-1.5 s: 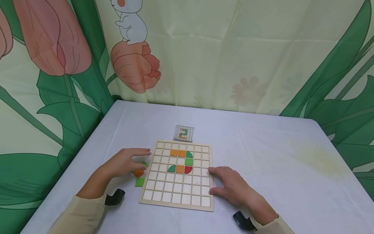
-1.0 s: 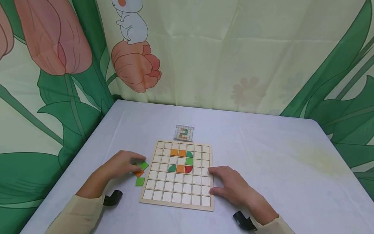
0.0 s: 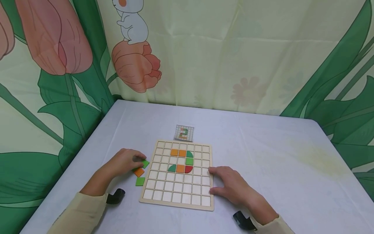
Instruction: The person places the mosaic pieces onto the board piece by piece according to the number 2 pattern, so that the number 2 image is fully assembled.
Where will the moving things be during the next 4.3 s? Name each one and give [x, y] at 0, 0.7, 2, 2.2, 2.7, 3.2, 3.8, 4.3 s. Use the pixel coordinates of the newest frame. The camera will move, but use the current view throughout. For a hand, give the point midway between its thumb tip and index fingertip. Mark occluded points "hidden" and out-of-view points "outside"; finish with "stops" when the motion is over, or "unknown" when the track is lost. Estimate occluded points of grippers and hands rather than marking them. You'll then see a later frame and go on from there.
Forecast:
light green square tile: [145, 164] [146, 161] [160, 168] [163, 172] [168, 177] stops
left hand: [145, 164] [145, 163] [159, 170] [163, 174] [169, 179] stops

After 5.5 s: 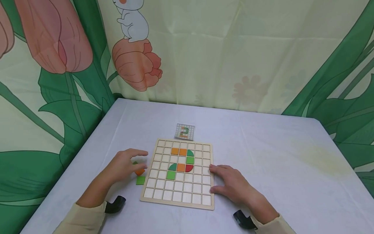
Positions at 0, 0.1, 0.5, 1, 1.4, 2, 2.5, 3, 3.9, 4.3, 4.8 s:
light green square tile: [135, 164] [135, 164] [135, 164] [135, 164] [136, 163] [140, 160] [154, 167] [162, 173] [168, 183] stops
left hand: [148, 162] [146, 161] [139, 163] [135, 166] [135, 165] [139, 163] [153, 170] [161, 175] [167, 183] [168, 186] [169, 186]

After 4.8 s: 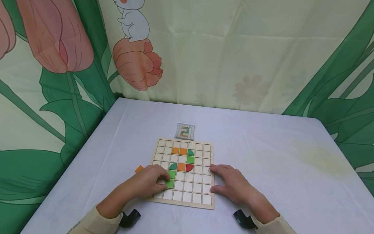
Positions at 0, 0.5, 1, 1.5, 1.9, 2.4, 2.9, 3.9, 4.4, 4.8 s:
orange square tile: [139, 170] [139, 170] [139, 170] [139, 170] [139, 170] [141, 170] [142, 168] [157, 170] [173, 179] [179, 182]
left hand: [169, 186] [169, 184] [164, 176] [157, 170] [149, 168] [143, 171] [141, 169] [158, 172] [175, 182] [180, 185]

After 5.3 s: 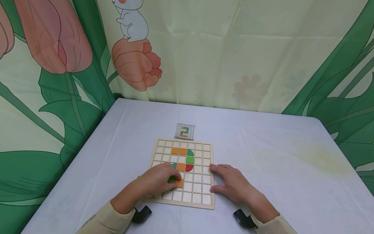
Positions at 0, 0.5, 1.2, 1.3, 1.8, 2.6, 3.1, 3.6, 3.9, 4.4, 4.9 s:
left hand: [181, 186] [181, 187] [181, 187] [181, 187] [179, 184] [158, 169] [150, 170] [148, 174] stops

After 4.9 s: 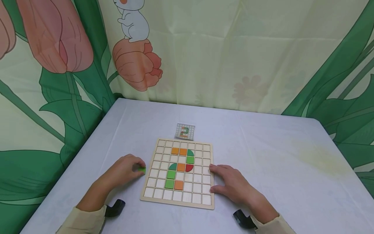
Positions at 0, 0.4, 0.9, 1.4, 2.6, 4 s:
light green square tile: [141, 170] [141, 169] [145, 167] [157, 171] [187, 186] [188, 186]
left hand: [145, 173] [145, 172] [148, 170] [162, 174] [193, 190] unknown

